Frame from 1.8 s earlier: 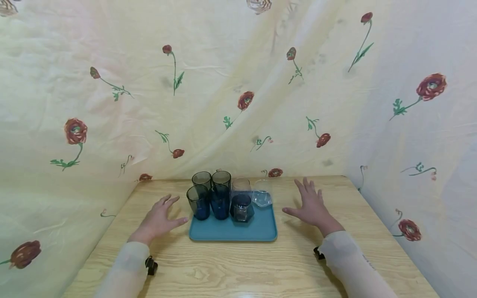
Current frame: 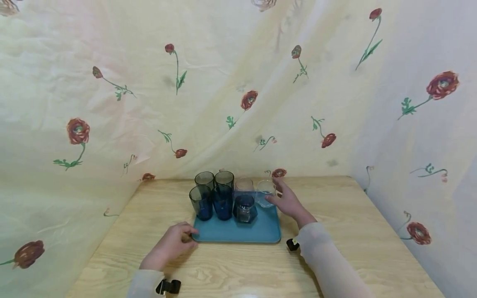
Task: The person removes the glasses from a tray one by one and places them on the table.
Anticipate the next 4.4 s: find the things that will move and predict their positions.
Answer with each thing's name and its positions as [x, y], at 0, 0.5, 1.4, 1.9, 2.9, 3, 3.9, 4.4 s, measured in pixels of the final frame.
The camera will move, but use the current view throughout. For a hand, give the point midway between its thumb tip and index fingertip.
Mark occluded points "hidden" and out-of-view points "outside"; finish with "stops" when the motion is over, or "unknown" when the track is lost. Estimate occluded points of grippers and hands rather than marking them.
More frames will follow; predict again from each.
clear faceted glass: [266, 195] [266, 195] [266, 194] [266, 194] [275, 180] [277, 179] [293, 182] [290, 187]
right hand: [277, 186] [274, 190] [274, 190] [274, 190] [284, 177] [286, 176] [300, 179] [300, 182]

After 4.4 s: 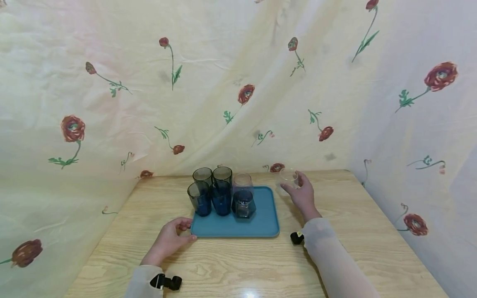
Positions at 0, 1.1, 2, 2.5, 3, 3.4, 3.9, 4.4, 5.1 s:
right hand: [298, 177] [294, 177] [295, 170] [280, 167] [264, 173] [256, 177] [253, 179] [251, 180] [256, 177]

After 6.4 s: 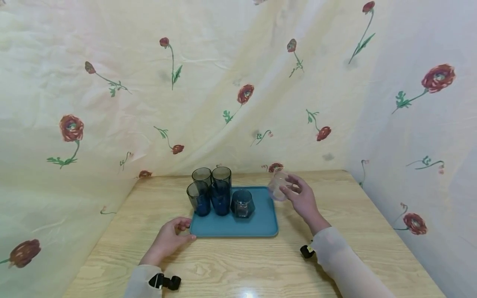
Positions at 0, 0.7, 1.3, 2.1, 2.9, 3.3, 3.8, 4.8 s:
pink faceted glass: [279, 187] [283, 192] [284, 196] stops
right hand: [292, 180] [295, 183] [295, 189] [295, 190] [296, 188] [296, 185] [296, 180] [260, 183]

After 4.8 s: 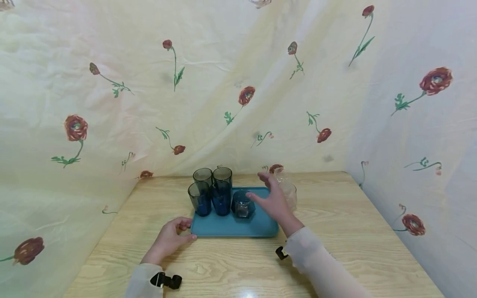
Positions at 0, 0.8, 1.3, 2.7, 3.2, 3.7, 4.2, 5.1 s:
smoky gray faceted glass: [243, 204] [243, 204] [243, 204] [245, 203] [250, 191] [263, 176] [282, 164] [305, 163]
right hand: [261, 183] [253, 195] [253, 199] [253, 201] [259, 189] [274, 176] [294, 164] [317, 161]

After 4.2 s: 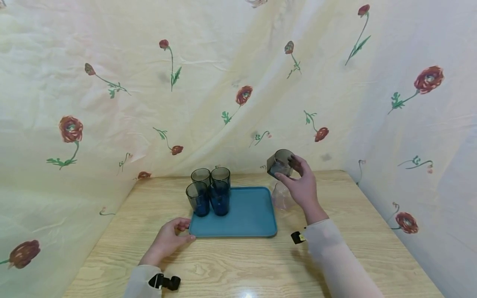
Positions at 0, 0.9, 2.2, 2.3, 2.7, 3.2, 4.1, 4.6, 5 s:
smoky gray faceted glass: [280, 164] [303, 162] [304, 179] stops
right hand: [292, 164] [315, 161] [316, 178] [315, 179] [314, 179] [314, 178] [316, 176] [317, 168] [312, 162]

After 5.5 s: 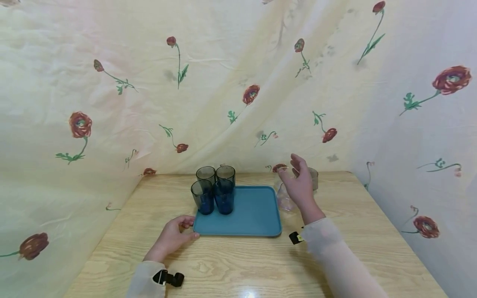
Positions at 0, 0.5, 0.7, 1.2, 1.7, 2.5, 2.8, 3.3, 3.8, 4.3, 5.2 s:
tall dark blue tumbler: [224, 197] [224, 197] [224, 197] [224, 197] [224, 197] [225, 198] [225, 198] [225, 198] [226, 198] [227, 196] [244, 175]
right hand: [293, 161] [265, 172] [258, 177] [242, 188] [236, 192] [234, 195] [234, 196] [234, 196] [234, 196] [236, 194] [252, 176]

